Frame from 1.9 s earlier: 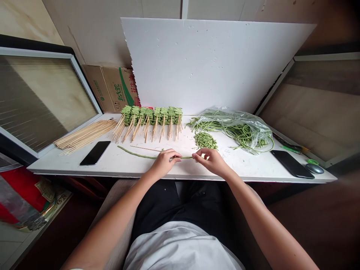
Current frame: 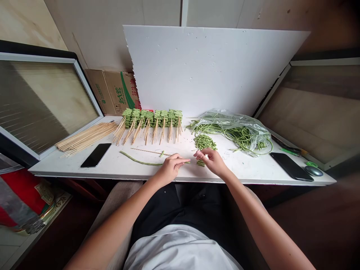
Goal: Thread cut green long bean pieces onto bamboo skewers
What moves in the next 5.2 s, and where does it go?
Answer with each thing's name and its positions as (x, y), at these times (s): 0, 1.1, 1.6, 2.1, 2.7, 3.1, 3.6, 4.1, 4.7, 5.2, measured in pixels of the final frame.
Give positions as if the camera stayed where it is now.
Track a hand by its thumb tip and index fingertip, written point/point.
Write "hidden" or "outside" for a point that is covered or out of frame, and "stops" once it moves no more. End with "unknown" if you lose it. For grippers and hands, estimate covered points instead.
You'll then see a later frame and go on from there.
left hand: (185, 163)/(191, 160) (183, 163)/(184, 164) (183, 161)/(182, 160) (185, 164)/(185, 163) (184, 162)/(185, 157) (184, 161)/(185, 160) (183, 163)/(185, 166) (183, 162)/(185, 167) (187, 167)/(189, 168) (183, 161)/(188, 159)
right hand: (197, 153)/(195, 158) (189, 163)/(186, 165) (197, 152)/(197, 153) (206, 147)/(204, 156) (187, 163)/(187, 163) (186, 163)/(186, 161) (187, 163)/(185, 165) (189, 162)/(189, 165) (203, 152)/(205, 157) (202, 149)/(201, 157)

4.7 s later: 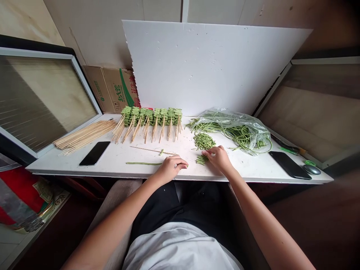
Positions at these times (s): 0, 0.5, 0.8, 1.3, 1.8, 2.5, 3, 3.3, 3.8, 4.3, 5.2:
long green bean: (153, 164) (153, 164) (156, 165) (158, 163) (156, 167) (152, 161) (154, 165) (157, 164) (160, 161) stops
left hand: (187, 165)/(189, 166) (183, 159)/(188, 157) (184, 160)/(187, 154) (184, 158)/(186, 158) (186, 159)/(186, 159) (180, 155)/(181, 155) (182, 159)/(185, 158) (182, 160)/(185, 149) (181, 159)/(181, 157) (183, 161)/(185, 165) (182, 162)/(186, 158)
right hand: (203, 151)/(205, 155) (202, 147)/(201, 155) (187, 162)/(187, 162) (188, 160)/(188, 159) (188, 158)/(187, 159) (202, 148)/(202, 148) (207, 145)/(206, 155) (196, 151)/(195, 157) (187, 160)/(188, 159) (190, 162)/(185, 164) (204, 152)/(206, 154)

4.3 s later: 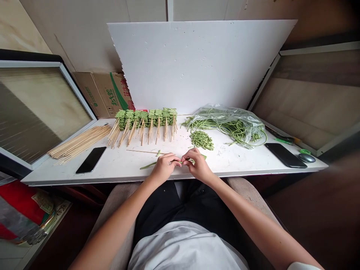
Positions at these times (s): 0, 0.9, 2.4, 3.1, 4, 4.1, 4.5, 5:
long green bean: (157, 162) (158, 162) (170, 161) (169, 157) (173, 160) (174, 159) (175, 160) (174, 162)
left hand: (179, 161)/(182, 164) (179, 161)/(182, 157) (180, 162)/(183, 161) (175, 158)/(178, 151) (178, 162)/(180, 148) (177, 161)/(179, 148) (177, 161)/(180, 152) (180, 160)/(182, 163)
right hand: (186, 161)/(182, 164) (200, 149)/(203, 152) (185, 159)/(183, 161) (192, 151)/(192, 152) (181, 163)/(179, 160) (183, 159)/(182, 158) (181, 162)/(180, 159) (186, 160)/(182, 162)

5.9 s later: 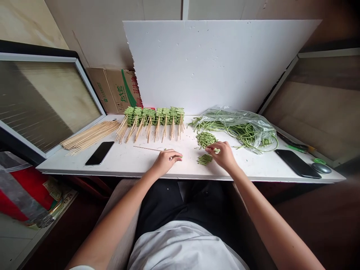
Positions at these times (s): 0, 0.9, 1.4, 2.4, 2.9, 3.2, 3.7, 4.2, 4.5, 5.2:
long green bean: (173, 157) (176, 156) (180, 159) (182, 161) (168, 150) (169, 151) (175, 151) hidden hidden hidden
bamboo skewer: (156, 150) (156, 150) (156, 150) (156, 150) (156, 150) (156, 150) (156, 150) (156, 150) (157, 150) (170, 138)
cut green bean piece: hidden hidden hidden hidden hidden hidden hidden (189, 152) (193, 147) (205, 144)
left hand: (182, 157)/(183, 157) (179, 156)/(185, 155) (184, 160)/(188, 154) (186, 159)/(184, 164) (174, 149)/(174, 152) (176, 151)/(176, 148) (176, 145)/(176, 148) (168, 151)/(169, 150) (146, 149)/(148, 148) (149, 143)/(153, 143)
right hand: (205, 148)/(206, 149) (210, 147)/(210, 155) (187, 161)/(186, 157) (192, 162)/(187, 164) (184, 165)/(184, 169) (186, 161)/(186, 160) (189, 156)/(186, 157) (188, 155)/(187, 156) (193, 150)/(192, 151) (207, 141)/(204, 142)

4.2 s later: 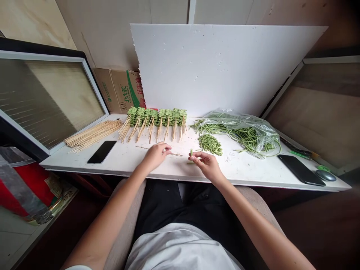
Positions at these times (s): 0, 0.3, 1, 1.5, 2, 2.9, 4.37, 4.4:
bamboo skewer: (159, 151) (159, 151) (173, 140) (181, 144) (181, 144) (181, 145) (189, 146) (189, 146)
cut green bean piece: (191, 154) (196, 149) (208, 147) (205, 146) (204, 146) (203, 146) (217, 140) (217, 140)
left hand: (171, 152)/(172, 151) (148, 149)/(151, 148) (152, 143)/(156, 143) (158, 144)/(162, 145) (159, 144)/(162, 146) (154, 147)/(162, 146) (164, 149)/(170, 151) (164, 149)/(169, 151)
right hand: (190, 157)/(189, 157) (196, 152)/(195, 153) (210, 144)/(207, 145) (215, 142)/(211, 142) (213, 143)/(209, 144) (210, 145)/(208, 145) (217, 142)/(218, 141) (217, 142)/(218, 141)

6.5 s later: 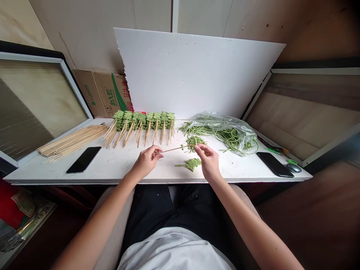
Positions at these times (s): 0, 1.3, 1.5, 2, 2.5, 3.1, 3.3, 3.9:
bamboo skewer: (173, 149) (178, 151) (178, 151) (176, 148) (168, 143) (174, 143) stops
cut green bean piece: (195, 147) (187, 150) (187, 150) (184, 147) (176, 141) stops
cut green bean piece: (179, 165) (179, 165) (179, 165) (179, 165) (180, 164) (204, 138) (205, 138) (201, 139)
left hand: (160, 153)/(161, 154) (156, 154)/(161, 156) (156, 154)/(161, 156) (155, 151)/(159, 154) (150, 147)/(152, 149) stops
right hand: (196, 147)/(196, 146) (186, 153)/(188, 153) (187, 152)/(187, 154) (186, 152)/(186, 152) (180, 163)/(178, 164) (206, 139)/(204, 139) (206, 139)/(203, 139) (203, 141)/(200, 141)

